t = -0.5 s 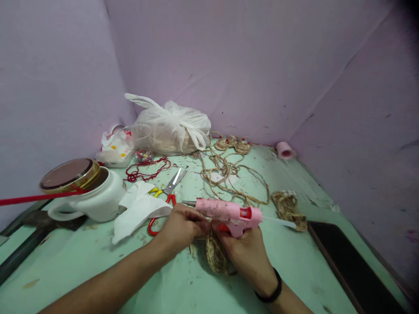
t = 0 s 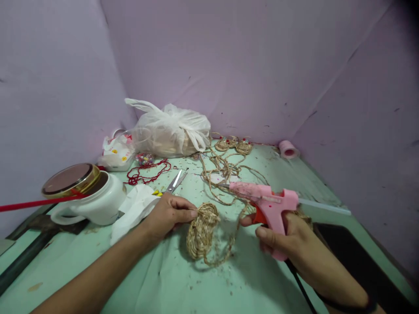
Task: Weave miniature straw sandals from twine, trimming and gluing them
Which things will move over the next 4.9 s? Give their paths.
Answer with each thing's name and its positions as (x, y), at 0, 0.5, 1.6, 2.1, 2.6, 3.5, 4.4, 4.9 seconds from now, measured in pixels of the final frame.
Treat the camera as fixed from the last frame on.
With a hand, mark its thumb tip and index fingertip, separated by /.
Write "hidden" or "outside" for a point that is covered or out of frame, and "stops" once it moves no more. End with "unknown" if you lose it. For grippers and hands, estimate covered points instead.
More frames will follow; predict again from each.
pink hot glue gun: (267, 201) (247, 216) (250, 214) (247, 217) (242, 218) (264, 202) (270, 192) (270, 192)
miniature woven twine sandal: (202, 232) (198, 235) (200, 233) (201, 233) (201, 233) (201, 231) (202, 231) (211, 231)
right hand: (251, 225)/(247, 222) (249, 232)/(259, 257) (251, 231)/(254, 251) (246, 235)/(242, 245) (242, 235)/(229, 232) (264, 206)/(265, 230) (200, 295)/(206, 297) (220, 232)/(219, 238)

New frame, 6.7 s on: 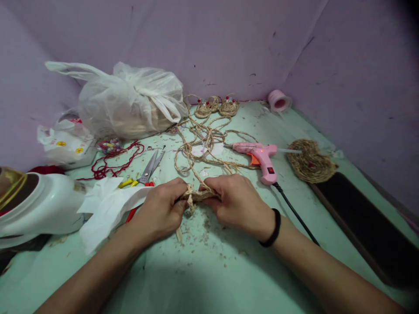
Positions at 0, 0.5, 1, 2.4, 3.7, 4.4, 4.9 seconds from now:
miniature woven twine sandal: (200, 196) (200, 197) (199, 198) (202, 198) (221, 194) (212, 204) (211, 206)
left hand: (185, 201)/(189, 208) (179, 205)/(191, 208) (179, 206)/(194, 207) (182, 209)/(194, 206) (166, 187)/(167, 203) (163, 188)/(159, 207) (169, 183)/(158, 212)
right hand: (209, 199)/(209, 204) (212, 201)/(209, 205) (214, 202)/(209, 205) (218, 202)/(211, 204) (217, 190)/(216, 188) (213, 204)/(205, 199) (211, 203)/(204, 198)

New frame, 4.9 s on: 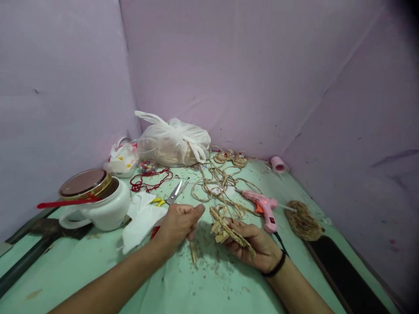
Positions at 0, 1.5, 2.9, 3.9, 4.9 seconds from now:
miniature woven twine sandal: (231, 232) (221, 217) (215, 238) (218, 233) (216, 237)
left hand: (206, 206)/(192, 227) (199, 207)/(196, 204) (201, 230)/(192, 234) (214, 232)/(217, 245) (217, 228)/(217, 222)
right hand: (233, 229)/(226, 225) (221, 223)/(222, 207) (222, 235)/(229, 243) (220, 236)/(214, 228) (222, 227)/(222, 219)

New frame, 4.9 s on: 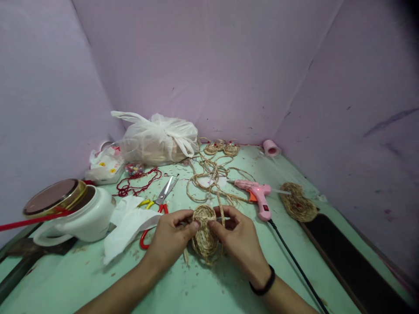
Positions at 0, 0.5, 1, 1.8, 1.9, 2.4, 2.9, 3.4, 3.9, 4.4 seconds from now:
miniature woven twine sandal: (204, 233) (201, 231) (197, 229) (207, 219) (205, 219) (198, 216) (195, 215) (201, 222) (205, 228) (207, 228)
left hand: (204, 224)/(205, 217) (197, 217)/(196, 219) (198, 212)/(198, 214) (192, 215)/(192, 210) (194, 220)/(194, 222) (202, 223)/(197, 227) (193, 215)/(187, 229) (201, 224)/(199, 232) (203, 231)/(207, 237) (206, 233)/(209, 236)
right hand: (210, 222)/(211, 213) (233, 203)/(240, 185) (223, 205)/(224, 213) (211, 224)/(216, 224) (210, 224)/(215, 223) (202, 222)/(199, 224) (209, 238)/(219, 247) (227, 219)/(218, 215) (222, 217)/(217, 214) (214, 222)/(212, 217)

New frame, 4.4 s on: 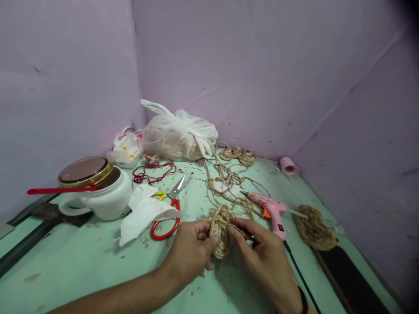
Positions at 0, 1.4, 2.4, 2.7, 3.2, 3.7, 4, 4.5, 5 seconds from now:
miniature woven twine sandal: (221, 232) (228, 236) (229, 239) (228, 234) (229, 237) (222, 231) (220, 228) (226, 231) (229, 233)
left hand: (221, 237)/(223, 240) (212, 236)/(221, 233) (208, 236)/(223, 233) (217, 231)/(214, 232) (216, 231)/(217, 247) (217, 225)/(210, 238) (213, 220)/(206, 232) (218, 223)/(206, 239) (222, 228)/(209, 246)
right hand: (230, 228)/(227, 222) (227, 231)/(227, 238) (228, 232)/(235, 242) (223, 238)/(227, 235) (225, 233)/(227, 233) (221, 242)/(225, 229) (247, 240)/(248, 244) (240, 229)/(240, 228) (241, 227)/(244, 227)

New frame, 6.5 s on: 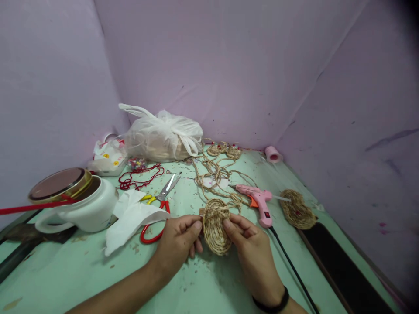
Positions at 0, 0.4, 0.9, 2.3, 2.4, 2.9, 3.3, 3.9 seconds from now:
miniature woven twine sandal: (216, 227) (213, 228) (212, 252) (209, 259) (208, 263) (210, 253) (212, 250) (212, 254)
left hand: (206, 222)/(207, 231) (204, 229)/(198, 230) (206, 239)/(204, 242) (205, 237)/(208, 243) (205, 237)/(207, 244) (204, 238)/(205, 240) stops
right hand: (221, 219)/(220, 215) (218, 220)/(215, 218) (216, 226)/(214, 222) (215, 238)/(211, 239) (214, 238)/(211, 241) (215, 241)/(212, 242) (218, 241)/(216, 243) (217, 240)/(211, 239)

